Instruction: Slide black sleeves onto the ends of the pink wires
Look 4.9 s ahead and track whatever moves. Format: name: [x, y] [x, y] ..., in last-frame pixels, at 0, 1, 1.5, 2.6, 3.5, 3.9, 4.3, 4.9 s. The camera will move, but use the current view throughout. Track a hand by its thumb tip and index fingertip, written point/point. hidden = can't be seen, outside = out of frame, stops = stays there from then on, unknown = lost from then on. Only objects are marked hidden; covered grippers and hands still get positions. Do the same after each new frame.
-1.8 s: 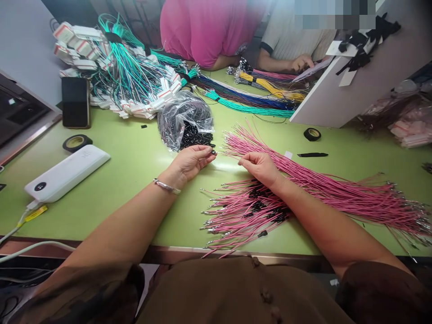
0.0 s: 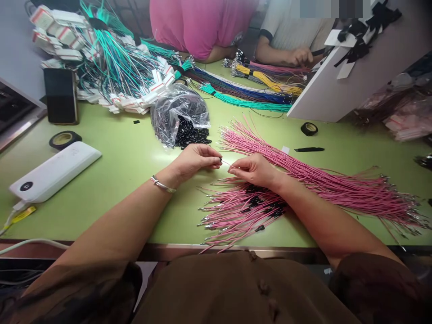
pink wire: [228, 166] [238, 167] hidden hidden hidden hidden hidden hidden
small black sleeve: hidden hidden hidden hidden [211, 149] [212, 149] [216, 151] [221, 155]
left hand: [225, 161]/[221, 159] [231, 164]/[232, 145] unknown
right hand: [231, 172]/[232, 175] [244, 167]/[244, 170] [240, 155]/[240, 156] [234, 162]/[233, 159] [237, 156]/[238, 158] stops

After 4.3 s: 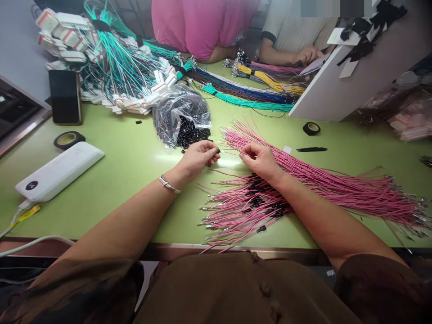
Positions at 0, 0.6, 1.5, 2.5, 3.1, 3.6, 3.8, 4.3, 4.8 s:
small black sleeve: [218, 150] [223, 154] [236, 155] hidden hidden hidden hidden hidden hidden
pink wire: [235, 153] [234, 154] [239, 157] [235, 167] hidden hidden hidden hidden hidden
small black sleeve: hidden hidden hidden hidden [214, 142] [226, 149] [227, 150] [236, 161] [236, 159]
pink wire: hidden hidden hidden [242, 151] [238, 156] [238, 156] [238, 156] [241, 162] [238, 160]
left hand: [222, 150]/[218, 151] [227, 155]/[224, 155] [243, 151]/[238, 150] [212, 147]/[214, 153] [210, 147]/[216, 147] [229, 149]/[225, 148] [229, 151]/[226, 150] [241, 162]/[238, 160] [236, 157]/[237, 151]

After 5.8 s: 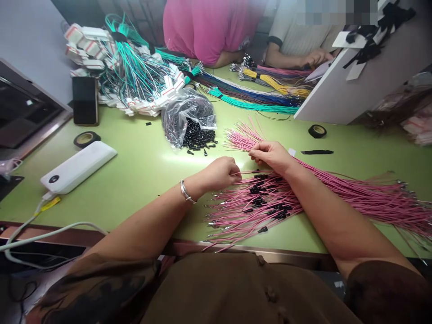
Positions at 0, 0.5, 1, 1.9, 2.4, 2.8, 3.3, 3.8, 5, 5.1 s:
small black sleeve: hidden hidden hidden [220, 150] [228, 154] [230, 156] [230, 157] [238, 162] hidden hidden
left hand: [238, 177]/[238, 179] [237, 176]/[233, 179] [231, 173]/[228, 176] [220, 153]/[221, 153] [233, 152]/[228, 154] [233, 154]/[229, 155] [234, 155]/[230, 156] [245, 159]/[239, 157] [220, 153]/[221, 155] [212, 145]/[213, 144]
right hand: [246, 155]/[247, 159] [242, 162]/[241, 165] [239, 162]/[238, 164] [243, 161]/[243, 164] [243, 161]/[243, 164] [244, 162]/[243, 165] [244, 162]/[243, 166] [238, 167]/[239, 165] [259, 147]/[258, 152] [259, 149]/[257, 152]

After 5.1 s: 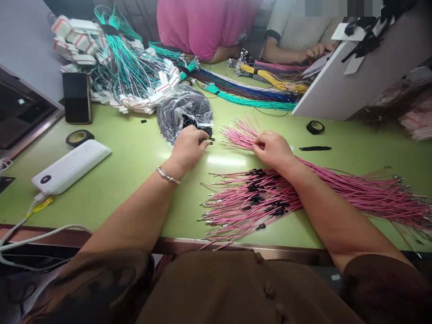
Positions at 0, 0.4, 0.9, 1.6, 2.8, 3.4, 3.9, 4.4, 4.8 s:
small bunch of pink wires: [250, 142] [242, 143] [241, 135] [244, 139] [243, 140] [235, 154] [241, 149] [244, 144] [242, 142]
small black sleeve: hidden hidden [206, 135] [218, 141] [221, 145] hidden hidden hidden hidden
left hand: [209, 143]/[211, 142] [211, 145]/[213, 147] [208, 138]/[211, 139] [221, 142]/[218, 141] [224, 143]/[221, 144] unknown
right hand: [257, 146]/[255, 150] [246, 151]/[246, 150] [242, 143]/[239, 141] [243, 144]/[260, 153] [245, 147]/[257, 156] [238, 159]/[243, 163] [237, 157]/[230, 156] [245, 156]/[246, 158] [243, 151]/[247, 153]

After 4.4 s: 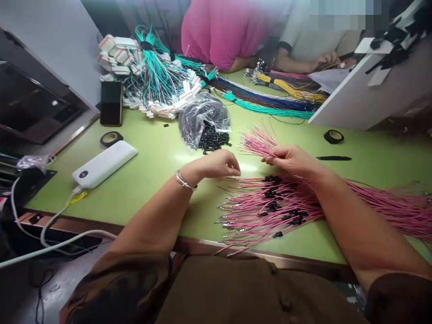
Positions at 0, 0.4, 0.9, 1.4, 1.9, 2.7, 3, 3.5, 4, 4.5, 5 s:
small bunch of pink wires: [262, 150] [261, 149] [263, 148] [261, 147] [261, 149] [262, 147] [275, 139] [266, 163] [258, 151] [261, 150] [261, 150]
small black sleeve: hidden hidden [235, 141] [242, 151] [248, 160] [256, 162] [256, 165] [255, 175] [252, 173] stops
pink wire: hidden hidden hidden [254, 153] [256, 159] [261, 161] [262, 164] [258, 176] [247, 171] stops
small black sleeve: hidden hidden hidden hidden hidden hidden hidden hidden hidden [231, 143] [240, 151]
left hand: [235, 172]/[237, 173] [221, 148]/[222, 151] [232, 144]/[237, 143] [241, 150]/[239, 149] [250, 158]/[245, 156] [260, 163]/[257, 161] [253, 169]/[254, 161] [249, 174]/[250, 168] [228, 146]/[231, 146] [231, 146]/[232, 148] [245, 152]/[241, 153]
right hand: [264, 162]/[263, 164] [261, 158]/[264, 159] [261, 154]/[270, 160] [261, 156]/[266, 160] [261, 159]/[268, 163] [261, 155]/[261, 161] [270, 141]/[271, 149] [263, 178]/[269, 179] [257, 160]/[258, 159] [259, 158]/[265, 160] [258, 160]/[265, 162]

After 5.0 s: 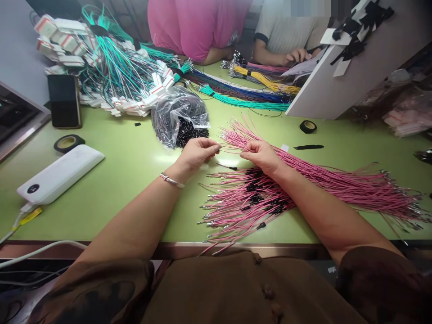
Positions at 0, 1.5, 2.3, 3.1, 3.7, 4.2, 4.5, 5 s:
small black sleeve: [219, 147] [238, 160] hidden hidden hidden hidden hidden hidden
small black sleeve: hidden hidden hidden [208, 145] [216, 151] [220, 152] [225, 157] [224, 150]
left hand: [224, 147]/[221, 149] [226, 161]/[227, 162] [226, 181]/[230, 185] [210, 149]/[207, 149] [221, 153]/[216, 152] [225, 154]/[221, 151] [228, 160]/[227, 157] [228, 152]/[225, 151]
right hand: [238, 154]/[245, 156] [232, 163]/[234, 161] [234, 156]/[236, 156] [237, 152]/[245, 157] [236, 154]/[244, 159] [239, 150]/[247, 156] stops

